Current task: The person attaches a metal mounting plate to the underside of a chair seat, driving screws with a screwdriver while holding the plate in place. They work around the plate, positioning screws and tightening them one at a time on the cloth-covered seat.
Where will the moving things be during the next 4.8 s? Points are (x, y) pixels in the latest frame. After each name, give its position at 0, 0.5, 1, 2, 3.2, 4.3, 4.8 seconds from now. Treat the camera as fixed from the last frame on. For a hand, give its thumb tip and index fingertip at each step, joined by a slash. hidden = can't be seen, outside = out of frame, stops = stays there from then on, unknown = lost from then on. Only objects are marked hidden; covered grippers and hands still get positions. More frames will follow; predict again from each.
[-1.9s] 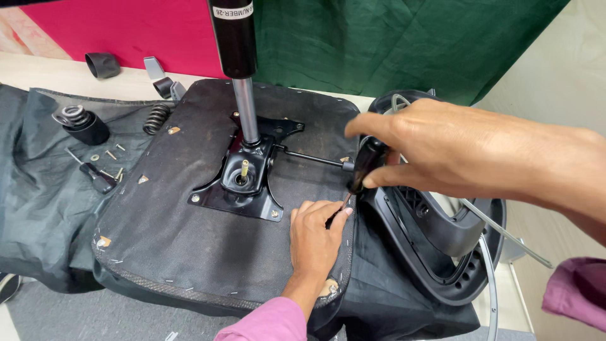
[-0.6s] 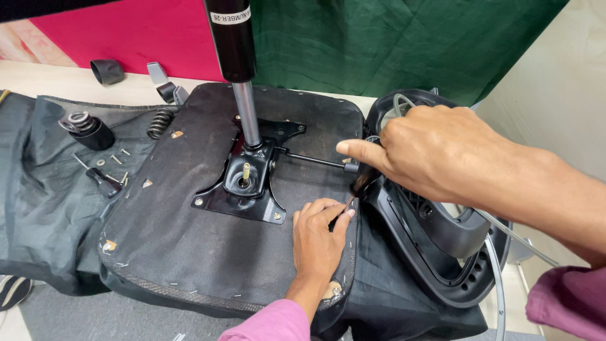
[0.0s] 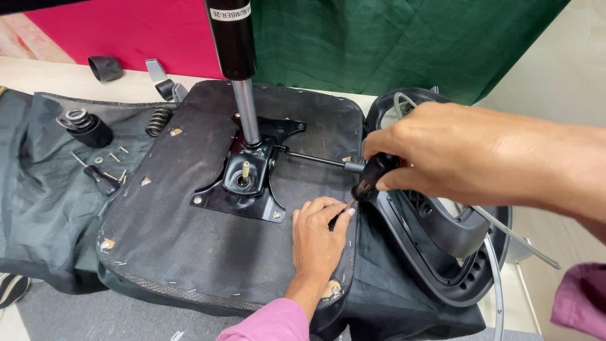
right hand: (370, 190)/(374, 168) (362, 155)/(421, 156) (351, 183)/(356, 140) (385, 162)/(425, 157) (369, 161)/(429, 161) (378, 152)/(433, 158) (367, 168)/(405, 157)

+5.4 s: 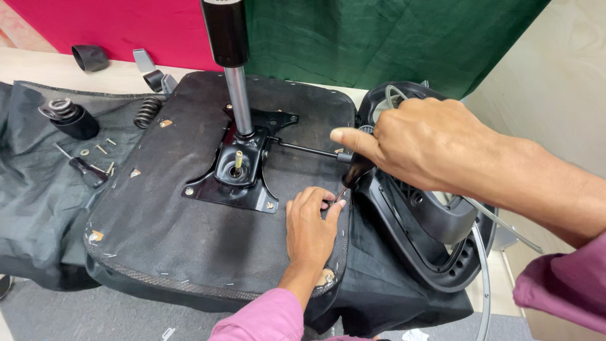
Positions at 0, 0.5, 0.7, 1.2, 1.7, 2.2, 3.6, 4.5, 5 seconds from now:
right hand: (359, 140)/(420, 152) (356, 156)/(408, 153) (355, 165)/(406, 164) (360, 136)/(412, 141) (352, 168)/(373, 135) (349, 186)/(355, 154) (371, 153)/(395, 151) (345, 176)/(350, 155) (363, 151)/(415, 149)

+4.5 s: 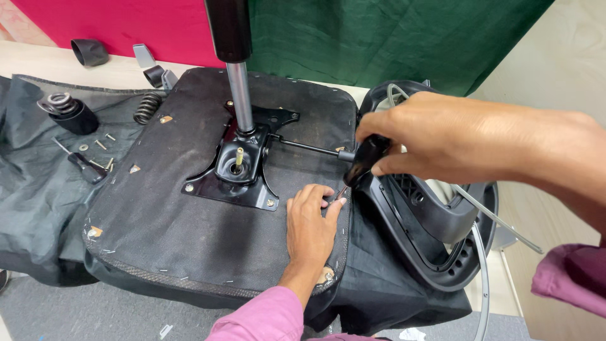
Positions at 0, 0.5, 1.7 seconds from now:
right hand: (347, 176)/(352, 155) (364, 151)/(416, 149) (356, 147)/(408, 156)

